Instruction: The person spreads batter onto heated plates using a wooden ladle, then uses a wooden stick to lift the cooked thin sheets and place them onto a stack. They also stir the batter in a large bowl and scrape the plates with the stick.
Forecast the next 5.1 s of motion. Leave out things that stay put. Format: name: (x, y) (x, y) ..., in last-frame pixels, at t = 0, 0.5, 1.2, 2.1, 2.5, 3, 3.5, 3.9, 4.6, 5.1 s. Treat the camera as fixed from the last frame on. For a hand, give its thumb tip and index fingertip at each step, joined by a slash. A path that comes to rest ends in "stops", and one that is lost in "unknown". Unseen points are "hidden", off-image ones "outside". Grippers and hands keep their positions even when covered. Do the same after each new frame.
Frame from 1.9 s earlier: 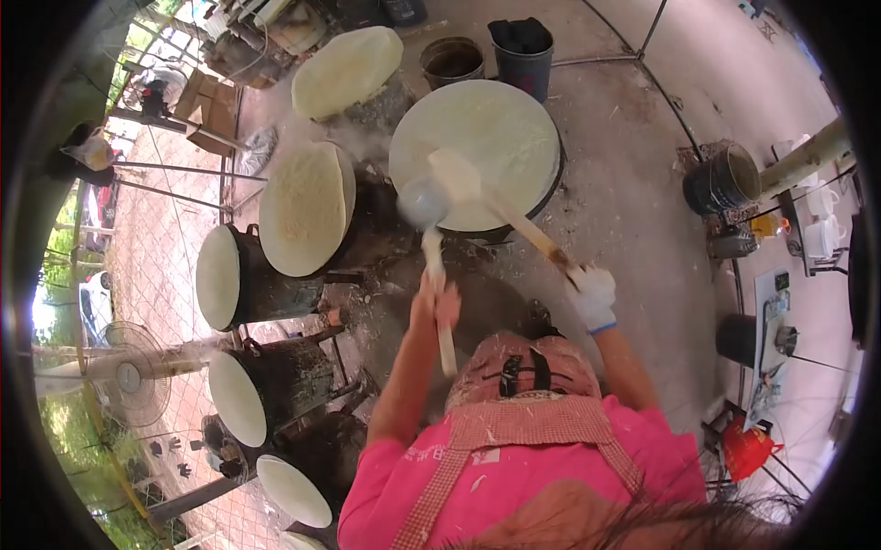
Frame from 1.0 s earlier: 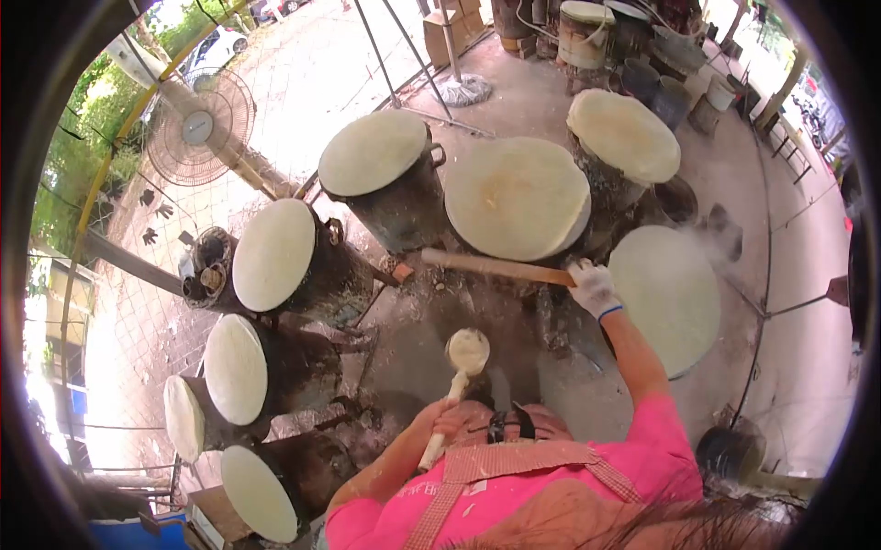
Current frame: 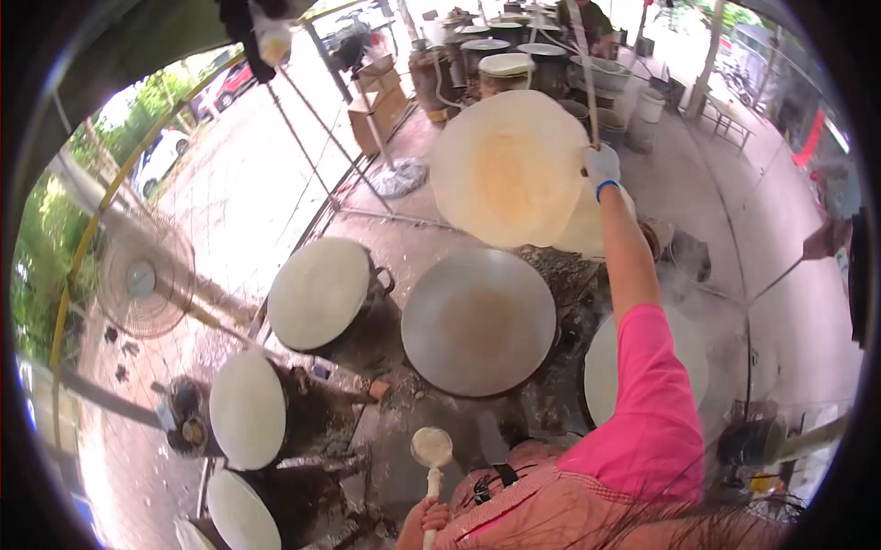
metal ladle with wooden handle: (434, 481) (426, 454) (370, 540) outside outside hidden hidden outside (470, 319) (427, 271)
long flat wooden stick: (588, 80) (640, 229) (324, 421) outside outside hidden outside outside (516, 339) (534, 319)
thin round cooked sheet: (509, 169) (571, 210) hidden hidden hidden hidden hidden (572, 206) stops
left hand: (438, 492)/(435, 502) (429, 460)/(428, 473) (376, 541)/outside outside outside unknown
right hand: (585, 148)/(583, 152) (620, 238)/(618, 246) (374, 408)/(375, 403) outside outside unknown

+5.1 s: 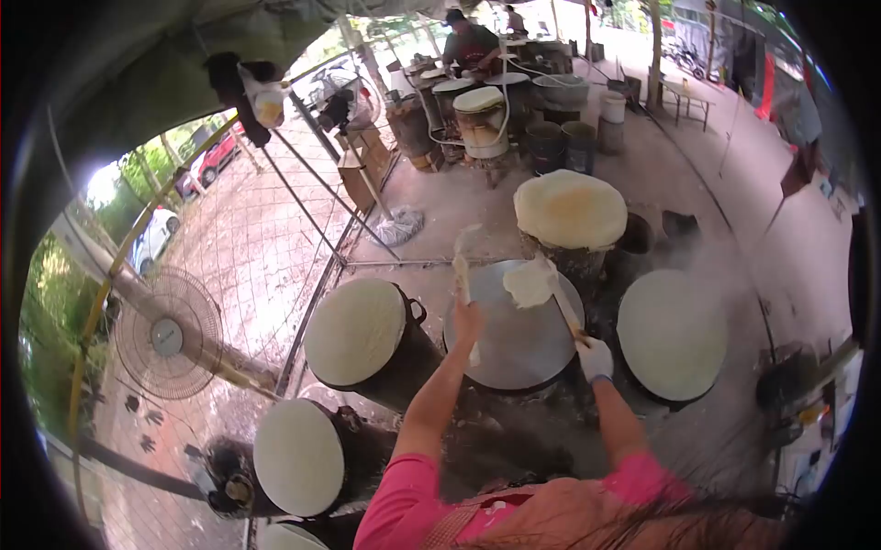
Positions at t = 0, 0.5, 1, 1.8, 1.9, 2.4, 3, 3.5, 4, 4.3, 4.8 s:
metal ladle with wooden handle: (464, 282) (440, 396) (439, 401) (440, 436) (442, 445) (439, 462) (439, 486) (446, 499) (430, 508) (414, 504) (425, 508)
long flat wooden stick: (564, 305) (509, 315) (556, 296) (512, 304) (520, 322) (514, 323) (477, 315) (490, 342) (539, 398) (556, 389) (547, 362)
left hand: (473, 304)/(457, 280) (445, 425)/(433, 396) (442, 425)/(435, 401) (456, 463)/(437, 445) (460, 470)/(439, 452) (460, 483)/(437, 469) (464, 502)/(440, 492) (469, 514)/(445, 504) (440, 523)/(426, 503) (421, 532)/(413, 509) (428, 531)/(425, 542)
right hand: (577, 342)/(579, 335) (531, 346)/(538, 343) (568, 337)/(566, 334) (556, 317)/(555, 319) (564, 330)/(564, 333) (563, 318)/(561, 319) (532, 304)/(535, 305) (545, 313)/(545, 314) (562, 433)/(565, 423) (577, 436)/(583, 431) (557, 400)/(562, 396)

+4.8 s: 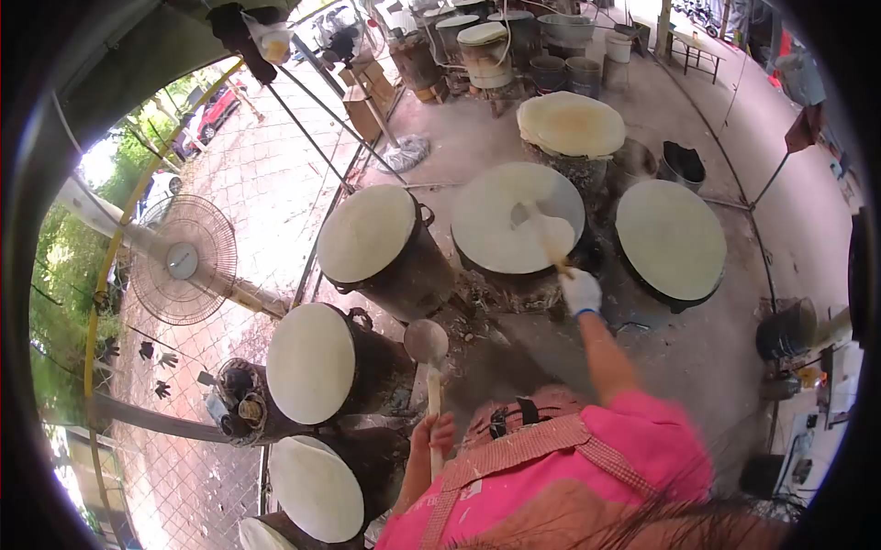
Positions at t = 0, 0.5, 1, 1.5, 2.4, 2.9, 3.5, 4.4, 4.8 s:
metal ladle with wooden handle: (434, 389) (459, 376) (477, 375) (462, 375) (454, 288) (489, 269) (434, 355) (475, 526) (473, 510)
long flat wooden stick: (549, 243) (535, 277) (586, 228) (571, 208) (562, 233) (540, 260) (491, 274) (382, 437) (257, 434)
left hand: (437, 415)/(433, 429) (453, 395)/(445, 411) (476, 392)/(466, 402) (460, 389)/(450, 401) (454, 290)/(451, 298) (493, 272)/(489, 282) (446, 370)/(433, 359) (483, 525)/(497, 527) (481, 507)/(495, 507)
right hand: (560, 280)/(564, 279) (567, 307)/(570, 302) (596, 250)/(599, 252) (589, 239)/(589, 241) (591, 263)/(595, 260) (573, 311)/(578, 310) (518, 291)/(522, 281) (411, 393)/(402, 382) (297, 439)/(305, 432)

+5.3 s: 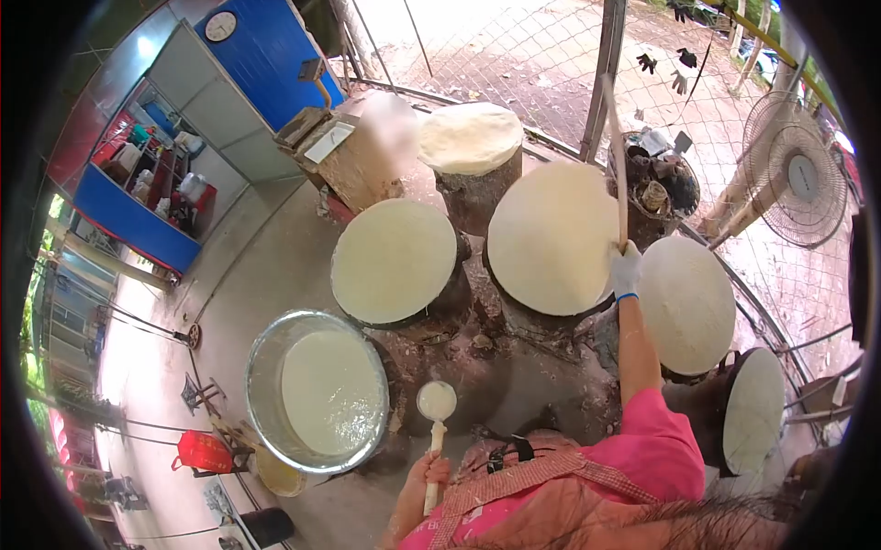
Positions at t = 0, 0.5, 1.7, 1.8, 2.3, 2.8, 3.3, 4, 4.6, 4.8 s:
metal ladle with wooden handle: (436, 440) (399, 423) (398, 381) (395, 388) (326, 424) (313, 436) (115, 442) (376, 400) (562, 243) (543, 228)
long flat wooden stick: (618, 165) (536, 77) (407, 168) (420, 163) (347, 338) (351, 406) (158, 333) (450, 401) (614, 267) (616, 269)
thin round cooked sheet: (553, 238) (561, 216) (466, 138) stops
left hand: (437, 451)/(429, 466) (401, 432)/(393, 446) (399, 383)/(403, 396) (399, 400)/(403, 413) (333, 429)/(338, 441) (316, 432)/(313, 445) (126, 446)/(118, 432) (382, 399)/(369, 412) (567, 250)/(562, 235) (539, 251)/(536, 225)
right hand: (614, 245)/(618, 246) (597, 157)/(606, 157) (458, 158)/(461, 154) (453, 161)/(457, 153) (369, 324)/(374, 314) (384, 407)/(393, 395) (243, 355)/(241, 343) (500, 433)/(507, 422) (631, 333)/(634, 330) (629, 331)/(632, 323)

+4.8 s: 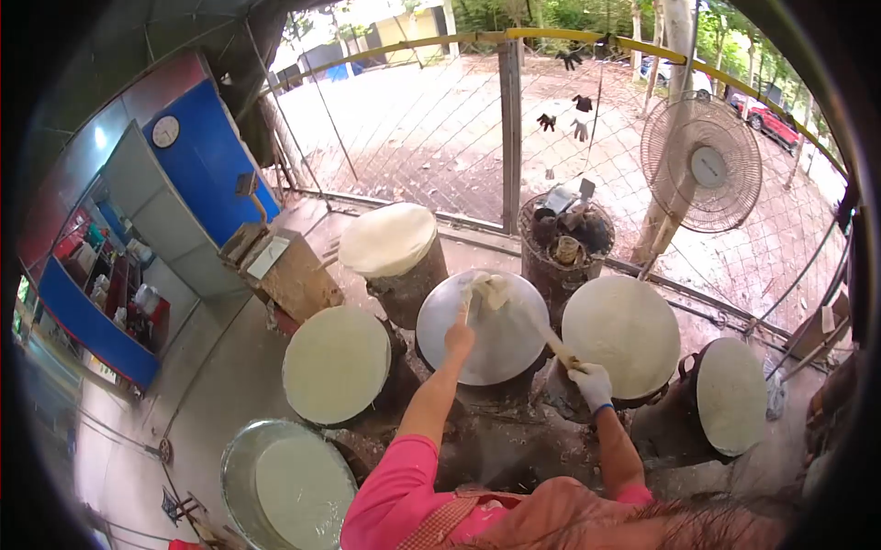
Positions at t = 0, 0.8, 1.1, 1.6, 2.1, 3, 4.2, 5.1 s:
metal ladle with wooden handle: (464, 309) (413, 375) (406, 388) (408, 395) (411, 409) (406, 474) (369, 508) (387, 496)
long flat wooden stick: (537, 327) (480, 315) (483, 319) (498, 310) (482, 290) (450, 317) (495, 390) (525, 341)
left hand: (465, 331)/(458, 308) (411, 400)/(406, 371) (406, 408)/(398, 380) (414, 421)/(400, 396) (426, 434)/(403, 413) (413, 496)/(416, 494) (366, 525)/(362, 534) (385, 517)/(378, 528)
right hand: (564, 378)/(567, 370) (500, 349)/(503, 347) (503, 357)/(505, 357) (538, 338)/(535, 337) (525, 305)/(525, 313) (507, 307)/(505, 309) (516, 438)/(521, 437) (538, 381)/(541, 386)

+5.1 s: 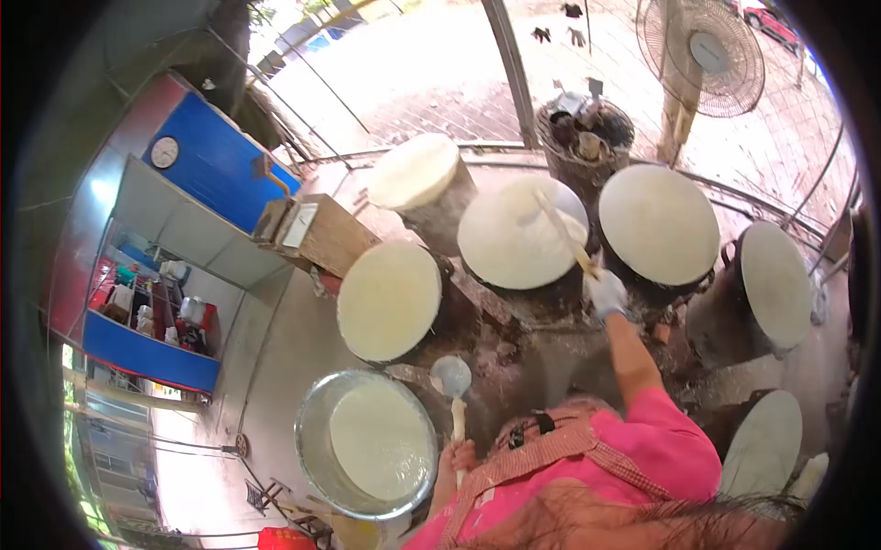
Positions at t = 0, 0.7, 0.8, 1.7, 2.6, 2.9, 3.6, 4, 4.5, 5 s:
metal ladle with wooden handle: (458, 417) (492, 398) (494, 395) (458, 374) (484, 328) (471, 356) (420, 478) (395, 478) (405, 441) (398, 399)
long flat wooden stick: (566, 235) (573, 207) (555, 185) (558, 215) (533, 284) (508, 275) (390, 222) (307, 226) (336, 204) (359, 187)
thin round cooked sheet: (390, 300) (390, 300) (390, 300) (390, 300) (390, 300) (390, 300) (389, 302) (343, 305) (386, 222) (393, 131)
left hand: (459, 440)/(454, 453) (485, 419)/(479, 431) (485, 419)/(479, 431) (459, 385)/(452, 395) (490, 341)/(487, 352) (473, 365)/(473, 383) (425, 485)/(428, 497) (402, 486)/(402, 498) (408, 445)/(411, 456) (400, 405)/(403, 416)
right hand: (586, 273)/(591, 278) (593, 237)/(597, 241) (578, 217)/(582, 221) (581, 247)/(587, 250) (582, 325)/(587, 322) (551, 324)/(553, 313) (418, 255)/(428, 256) (365, 265)/(373, 260) (379, 160)/(384, 158) (387, 163)/(386, 163)

